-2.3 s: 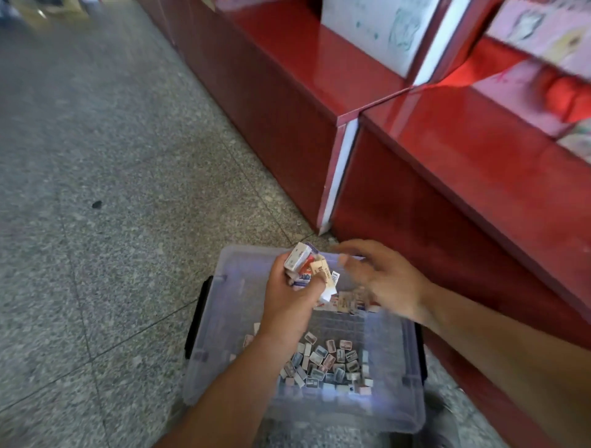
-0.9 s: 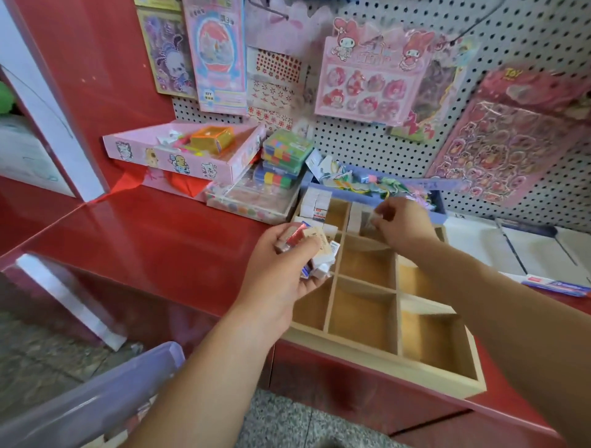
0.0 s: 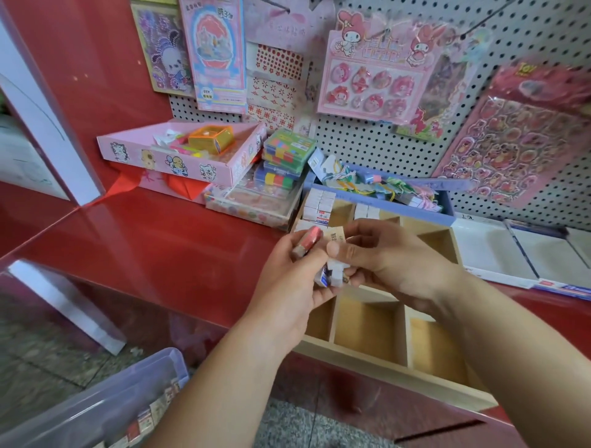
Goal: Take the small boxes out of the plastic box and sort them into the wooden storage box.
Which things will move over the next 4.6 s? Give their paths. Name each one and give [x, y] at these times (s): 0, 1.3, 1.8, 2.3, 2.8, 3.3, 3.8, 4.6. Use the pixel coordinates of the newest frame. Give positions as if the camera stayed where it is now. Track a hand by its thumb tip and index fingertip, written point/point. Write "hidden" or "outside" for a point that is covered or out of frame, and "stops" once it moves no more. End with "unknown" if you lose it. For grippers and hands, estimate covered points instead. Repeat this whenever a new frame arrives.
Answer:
bunch of small boxes: [320, 257] [270, 245] [286, 248] [270, 246] [268, 245] [279, 251] [267, 236] [279, 234]
small red and white box: hidden hidden [304, 263] [320, 270] [303, 286] [301, 295] stops
small blue and white box: hidden hidden hidden [280, 253] [278, 253] [291, 262] [337, 209] hidden
small red and white box: hidden hidden hidden hidden hidden hidden [257, 232] [270, 223]
left hand: [332, 240]/[328, 232] [290, 247]/[280, 221] [297, 251]/[296, 226] [282, 249]/[279, 226] [273, 259]/[271, 224] [286, 264]/[292, 234] [274, 253]/[272, 226] [271, 235]/[286, 224]
right hand: [327, 247]/[331, 249] [335, 237]/[335, 231] [301, 250]/[303, 241] [325, 261]/[329, 252] [301, 294]/[296, 283] [292, 254]/[301, 254] [347, 193]/[348, 196] [297, 216]/[297, 223]

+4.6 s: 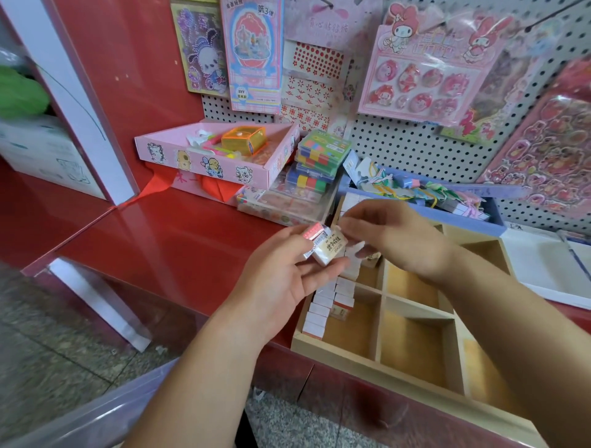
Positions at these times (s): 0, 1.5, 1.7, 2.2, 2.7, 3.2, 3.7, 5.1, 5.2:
small tan box: [330, 247] hidden hidden hidden [373, 259] stops
small red and white box: [313, 231] [343, 238] [356, 234] [385, 259] [362, 286] [339, 315] stops
small blue and white box: hidden hidden [331, 255] [321, 254] [326, 259] [344, 254] [365, 221] hidden hidden
small blue and white box: hidden hidden [322, 240] [312, 238] [316, 242] [317, 248] [316, 240] [359, 224] [358, 225]
left hand: [314, 243]/[329, 232] [336, 258]/[338, 230] [330, 256]/[337, 234] [314, 261]/[326, 233] [320, 261]/[326, 234] [331, 251]/[331, 237] [314, 249]/[322, 238] [314, 258]/[313, 251] [316, 257]/[315, 253]
right hand: [340, 224]/[340, 231] [334, 241]/[342, 245] [366, 227]/[367, 231] [395, 245]/[395, 246] [336, 322]/[349, 316] [346, 261]/[348, 259] [366, 212]/[373, 212] [365, 220]/[362, 218] [363, 223]/[362, 223]

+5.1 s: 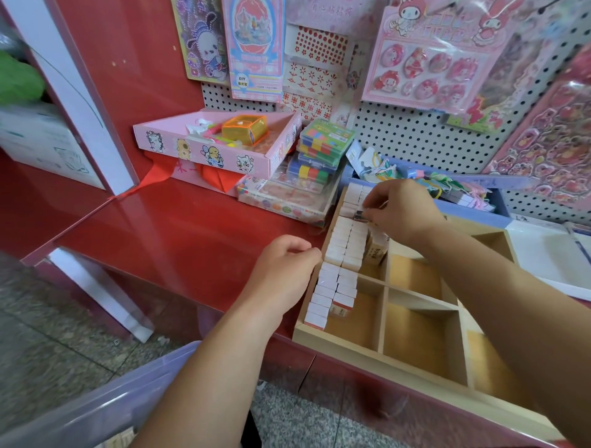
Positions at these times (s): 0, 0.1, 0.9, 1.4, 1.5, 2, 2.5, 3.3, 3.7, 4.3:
bunch of small boxes: hidden hidden hidden hidden hidden outside outside [130, 435] [132, 433] [137, 432]
left hand: [316, 248]/[315, 242] [318, 248]/[317, 243] [315, 249]/[314, 246] [261, 304]/[264, 298] [230, 354]/[231, 346] outside outside [151, 430]/[122, 430] [152, 428]/[126, 429] [154, 421]/[132, 424]
right hand: [368, 211]/[365, 209] [366, 213]/[365, 213] [382, 205]/[382, 208] [360, 288]/[358, 292] [314, 351]/[311, 351] outside/[185, 428] [170, 397]/[150, 365] [170, 395]/[151, 362] stops

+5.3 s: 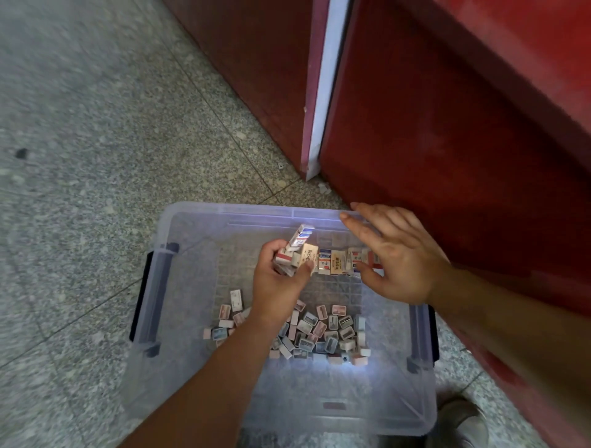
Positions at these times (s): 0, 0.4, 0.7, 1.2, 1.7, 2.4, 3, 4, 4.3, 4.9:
bunch of small boxes: [295, 254] [308, 270] [391, 285] hidden hidden hidden hidden hidden hidden hidden
small tan box: [309, 256] [322, 265] [417, 282] hidden hidden outside outside hidden hidden hidden
left hand: [310, 265]/[293, 247] [328, 277]/[309, 257] [418, 304]/[399, 260] unknown
right hand: [359, 265]/[347, 215] [375, 273]/[367, 245] [463, 297]/[450, 294] unknown

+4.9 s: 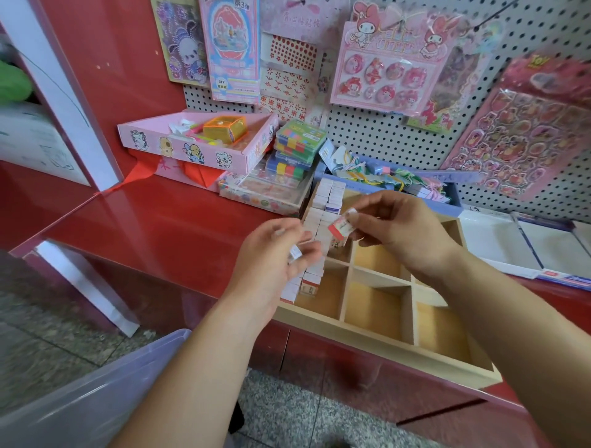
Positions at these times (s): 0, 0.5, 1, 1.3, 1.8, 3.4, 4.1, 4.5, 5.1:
small red and white box: [342, 227] [311, 282] [309, 292] [309, 292] [309, 292] hidden hidden hidden hidden
small grey-white box: [295, 251] [281, 238] [314, 242] [387, 217] [379, 219] hidden hidden hidden hidden
left hand: [299, 232]/[304, 229] [278, 236]/[281, 216] [304, 254]/[307, 229] [299, 254]/[291, 245] [318, 270]/[294, 243] outside [145, 402]/[145, 407] [137, 403]/[141, 401] [138, 407]/[139, 409]
right hand: [350, 219]/[352, 216] [306, 293]/[308, 285] [321, 238]/[324, 241] [393, 210]/[394, 200] [385, 217]/[383, 213] [171, 379]/[165, 348] [176, 377]/[172, 357] [178, 377]/[172, 357] [178, 377]/[171, 361]

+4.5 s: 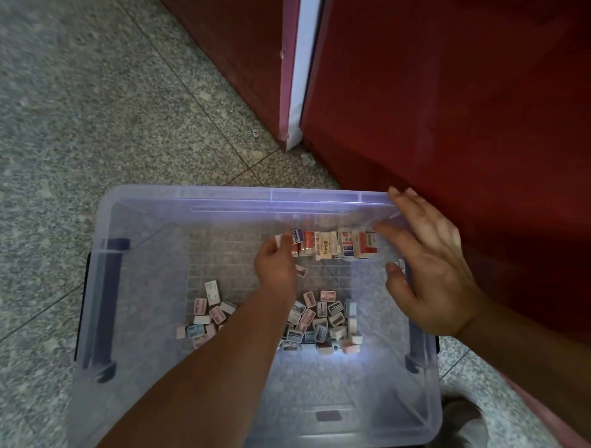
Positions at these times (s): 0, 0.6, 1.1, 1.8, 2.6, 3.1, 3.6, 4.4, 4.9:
bunch of small boxes: hidden hidden hidden [311, 245] [313, 243] [315, 242] [315, 243] [311, 243] [351, 276]
left hand: [287, 237]/[292, 238] [285, 241]/[284, 242] [320, 237]/[303, 240] [304, 261]/[277, 251] [323, 243]/[303, 239] [325, 247]/[300, 236] [326, 250]/[309, 237] [321, 252]/[308, 240] [377, 302]/[370, 277]
right hand: [388, 265]/[377, 227] [390, 265]/[375, 232] [390, 265]/[374, 233] [390, 267]/[374, 234] [389, 266]/[373, 234] [389, 267]/[374, 235] [390, 266]/[375, 238] [390, 267]/[375, 239] [412, 264]/[399, 252]

